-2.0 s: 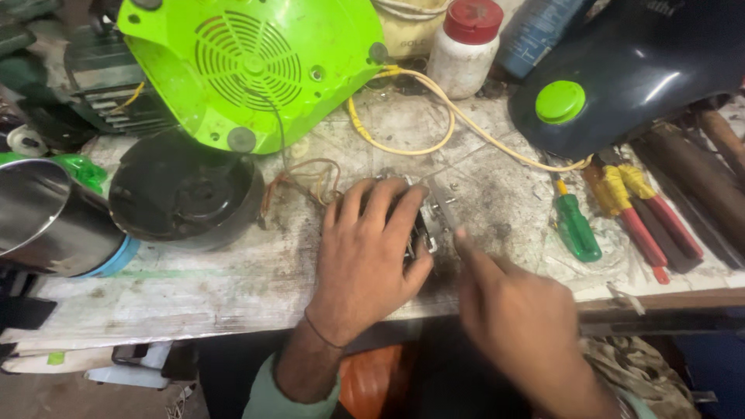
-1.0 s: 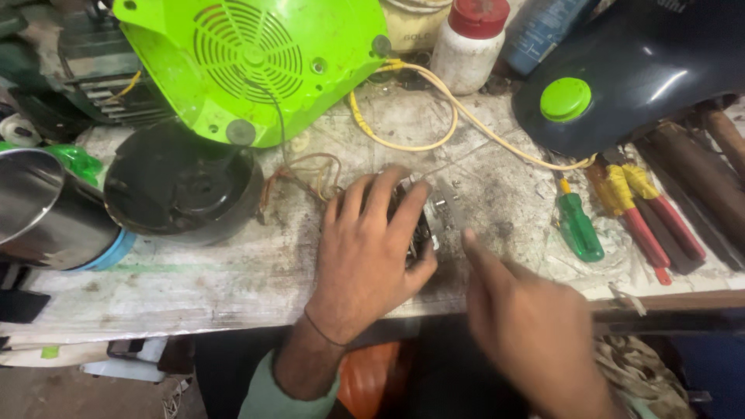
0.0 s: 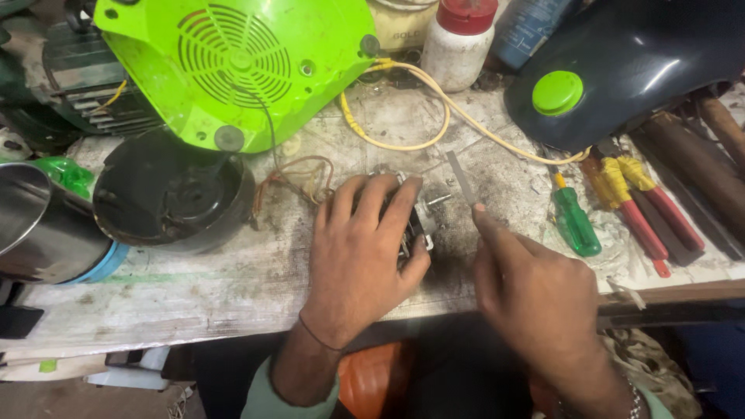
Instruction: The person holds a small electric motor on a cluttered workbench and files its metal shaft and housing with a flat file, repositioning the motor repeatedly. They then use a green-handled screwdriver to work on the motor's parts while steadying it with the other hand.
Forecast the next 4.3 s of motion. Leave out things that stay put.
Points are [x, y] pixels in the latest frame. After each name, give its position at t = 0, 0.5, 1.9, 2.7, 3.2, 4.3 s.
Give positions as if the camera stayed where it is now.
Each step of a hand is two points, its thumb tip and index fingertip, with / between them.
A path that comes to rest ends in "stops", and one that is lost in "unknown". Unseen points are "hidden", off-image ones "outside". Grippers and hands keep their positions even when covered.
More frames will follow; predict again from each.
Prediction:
flat metal file with black and yellow handle: [469, 193] [455, 203] [449, 217] [444, 217] [443, 205] [488, 180]
right hand: [487, 259]/[483, 222] [474, 268]/[467, 225] [460, 266]/[456, 218] [459, 264]/[456, 226] [457, 256]/[454, 219] [493, 229]/[493, 196]

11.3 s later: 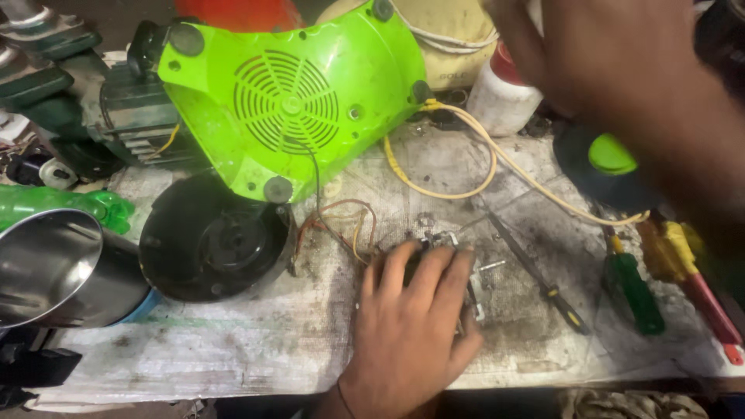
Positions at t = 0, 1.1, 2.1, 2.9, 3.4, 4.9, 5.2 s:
small metal electric motor: [440, 284] [444, 277] [426, 277] [429, 276] [436, 273] stops
flat metal file with black and yellow handle: [526, 261] [487, 279] [536, 256] [532, 235] [532, 246] [497, 363] [440, 347]
left hand: [468, 318]/[464, 250] [461, 305]/[460, 238] [426, 339]/[378, 204] [456, 340]/[405, 215] [436, 318]/[439, 226] [421, 312]/[422, 213] [416, 314]/[423, 214]

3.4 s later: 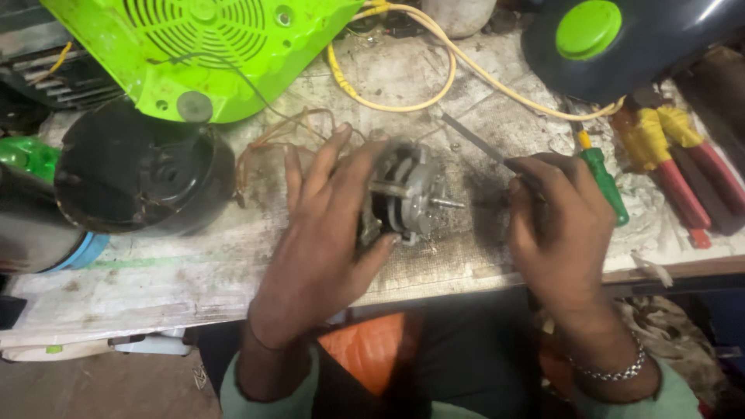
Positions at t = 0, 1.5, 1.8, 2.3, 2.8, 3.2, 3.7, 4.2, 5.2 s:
flat metal file with black and yellow handle: [494, 154] [454, 273] [403, 267] [400, 265] [399, 249] [396, 258] [397, 244] [400, 243] [390, 252]
left hand: [397, 239]/[386, 138] [383, 236]/[368, 127] [377, 238]/[367, 127] [375, 239]/[376, 129] [382, 243]/[375, 128] [369, 239]/[375, 127] [376, 241]/[376, 125] [382, 244]/[376, 126] [372, 240]/[374, 129]
right hand: [519, 185]/[516, 167] [497, 302]/[496, 271] [434, 323]/[426, 291] [425, 329]/[416, 283] [419, 310]/[413, 268] [418, 308]/[412, 269] [419, 302]/[412, 263] [421, 301]/[413, 260] [415, 300]/[405, 260]

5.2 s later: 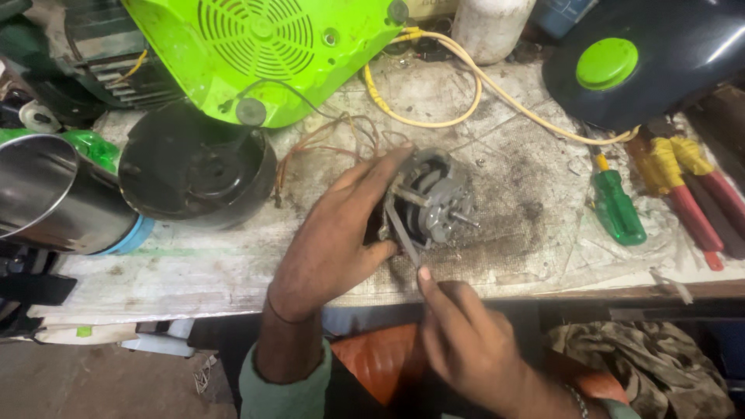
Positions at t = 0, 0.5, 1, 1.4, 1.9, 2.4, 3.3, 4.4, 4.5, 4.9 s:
flat metal file with black and yellow handle: [414, 256] [418, 245] [522, 210] [504, 206] [494, 213] [497, 218] [436, 275] [451, 257] [453, 257] [473, 268]
left hand: [395, 245]/[406, 141] [398, 246]/[405, 141] [388, 206]/[396, 143] [398, 228]/[401, 140] [395, 232]/[396, 134] [390, 246]/[396, 136] [397, 235]/[399, 141] [387, 225]/[399, 143] stops
right hand: [431, 308]/[426, 266] [434, 307]/[426, 263] [515, 259]/[525, 227] [507, 255]/[516, 224] [497, 258]/[506, 228] [500, 263]/[509, 235] [466, 329]/[459, 290] [486, 300]/[473, 269] [483, 295]/[475, 262] [498, 297]/[510, 286]

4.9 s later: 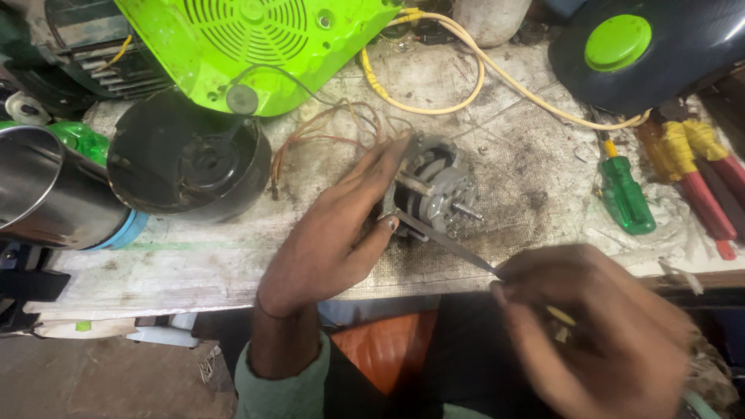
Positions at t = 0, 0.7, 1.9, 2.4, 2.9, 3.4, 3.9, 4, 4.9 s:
small metal electric motor: [419, 187] [421, 185] [418, 186] [420, 185] [420, 186] [421, 186] [423, 182] [422, 182] [437, 179]
flat metal file with black and yellow handle: [475, 261] [474, 268] [477, 259] [489, 257] [491, 257] [456, 270] [442, 265] [436, 257] [442, 246]
left hand: [384, 222]/[401, 131] [385, 217]/[403, 129] [387, 220]/[398, 132] [392, 222]/[394, 124] [395, 231]/[391, 126] [401, 231]/[406, 125] [415, 235]/[413, 126] [419, 239]/[410, 130] [398, 214]/[425, 133]
right hand: [501, 290]/[514, 279] [506, 315]/[530, 291] [510, 292]/[529, 274] [525, 286]/[538, 270] [535, 293]/[544, 271] [488, 324]/[488, 288] [457, 320]/[460, 276] [449, 312]/[451, 270] [445, 302]/[456, 263]

